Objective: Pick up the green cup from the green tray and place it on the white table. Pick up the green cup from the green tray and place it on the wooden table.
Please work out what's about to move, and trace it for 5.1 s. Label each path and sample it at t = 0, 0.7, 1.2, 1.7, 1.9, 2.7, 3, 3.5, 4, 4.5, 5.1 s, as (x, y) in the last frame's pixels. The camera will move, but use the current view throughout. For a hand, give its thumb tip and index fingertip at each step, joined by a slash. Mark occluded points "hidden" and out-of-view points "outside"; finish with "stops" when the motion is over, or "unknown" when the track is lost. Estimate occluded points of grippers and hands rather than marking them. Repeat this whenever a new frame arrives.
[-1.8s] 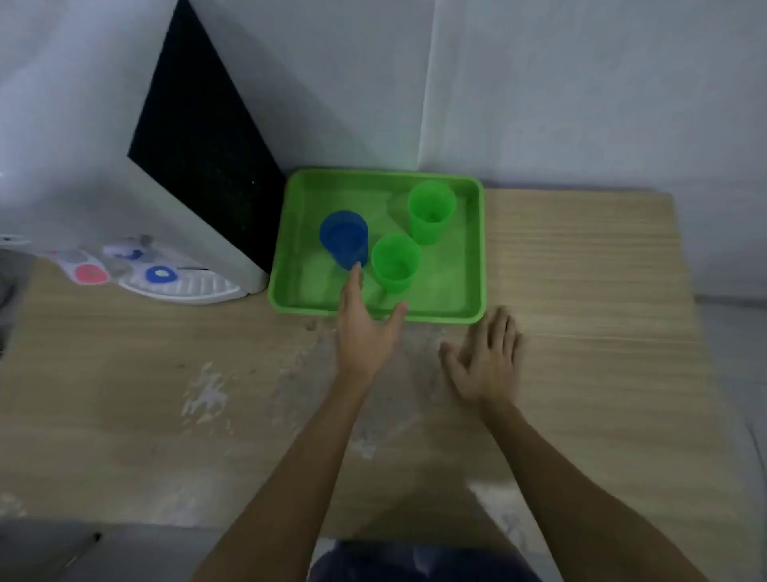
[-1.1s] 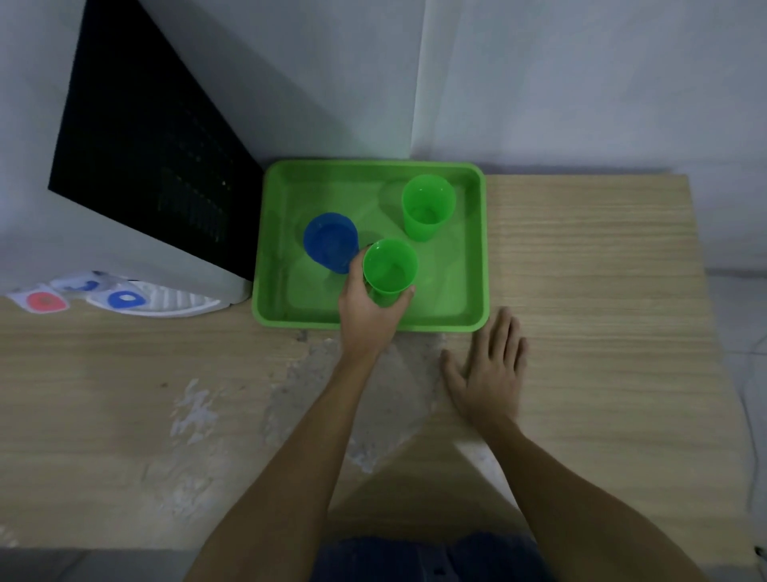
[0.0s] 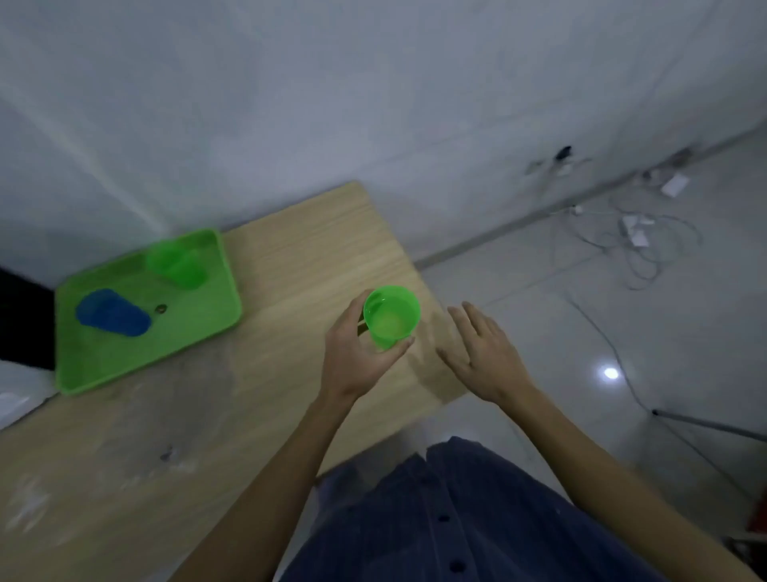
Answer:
green plastic cup: (391, 316) outside outside outside outside outside outside stops
left hand: (412, 338)/(375, 293) outside outside outside outside outside outside outside outside (584, 442)/(591, 429) (241, 400)/(239, 390)
right hand: (440, 344)/(455, 314) outside outside outside outside outside outside outside outside (702, 449)/(703, 426) (318, 365)/(327, 342)

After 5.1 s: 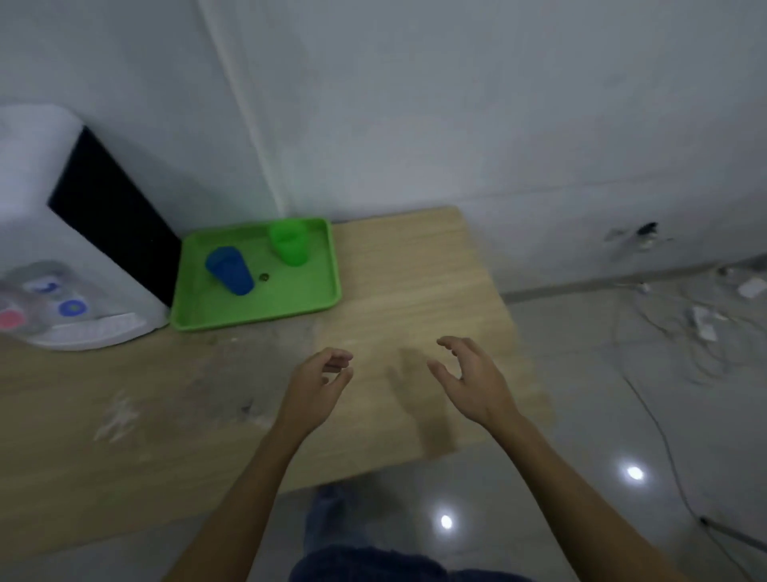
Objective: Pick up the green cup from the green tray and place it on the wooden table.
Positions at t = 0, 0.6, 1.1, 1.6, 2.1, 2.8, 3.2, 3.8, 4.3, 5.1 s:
green plastic cup: (289, 241) (289, 241) (292, 238) (294, 235) (341, 226) (642, 311) outside outside outside outside
left hand: (349, 373)/(353, 362) (298, 279)/(285, 262) (310, 256)/(278, 236) (311, 246)/(287, 230) (355, 240)/(335, 217) (662, 337)/(632, 297) outside outside outside outside
right hand: (432, 359)/(438, 341) (355, 290)/(366, 280) (346, 283)/(358, 255) (347, 283)/(357, 256) (386, 287)/(397, 284) (658, 359)/(657, 351) outside outside outside outside

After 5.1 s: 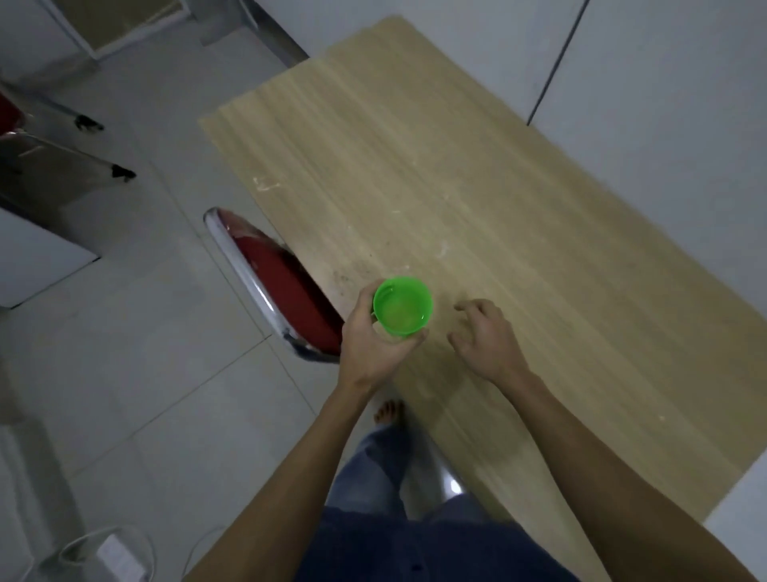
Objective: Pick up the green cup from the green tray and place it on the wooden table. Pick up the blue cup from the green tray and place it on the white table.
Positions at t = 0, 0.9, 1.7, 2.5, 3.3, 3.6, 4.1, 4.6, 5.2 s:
green plastic cup: (403, 307) (411, 206) (412, 207) (412, 207) hidden hidden hidden hidden hidden
left hand: (427, 331)/(392, 287) (430, 219)/(399, 192) (426, 279)/(412, 257) outside outside unknown
right hand: (451, 341)/(459, 314) (434, 288)/(453, 257) (452, 297)/(460, 274) outside outside unknown

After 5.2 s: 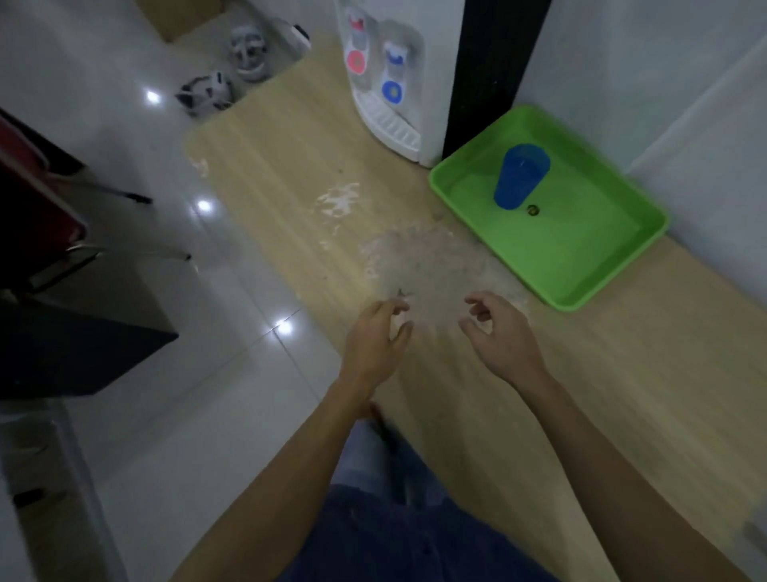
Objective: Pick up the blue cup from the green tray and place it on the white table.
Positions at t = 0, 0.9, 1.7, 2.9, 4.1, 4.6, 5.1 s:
blue plastic cup: (521, 176) (524, 177) (529, 186) outside hidden hidden hidden
left hand: (407, 320)/(405, 307) (440, 231)/(416, 200) (438, 234)/(417, 204) outside outside unknown
right hand: (461, 321)/(463, 304) (491, 191)/(542, 184) (497, 188)/(543, 180) outside unknown

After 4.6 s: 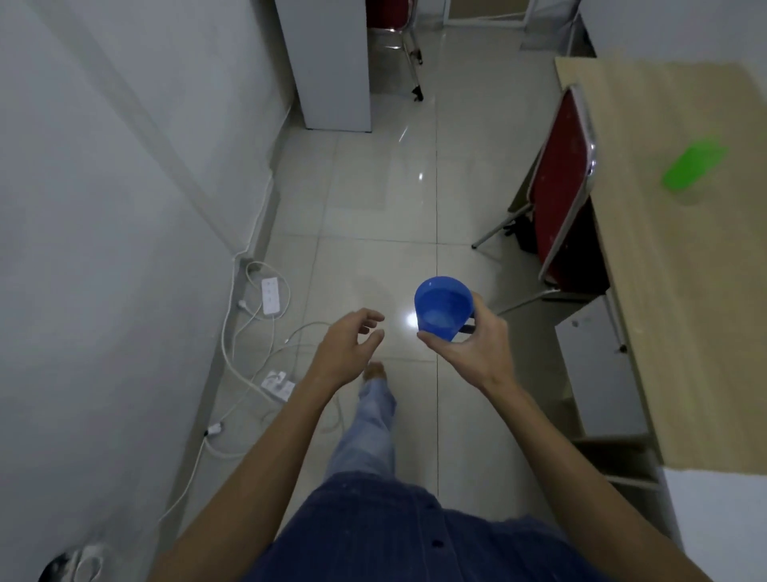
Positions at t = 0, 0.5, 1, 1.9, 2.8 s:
blue plastic cup: (443, 307) (447, 114) outside outside outside
left hand: (379, 331)/(382, 321) (394, 146)/(396, 144) (403, 30)/(405, 30) outside outside
right hand: (419, 333)/(446, 291) (427, 126)/(450, 107) outside outside outside

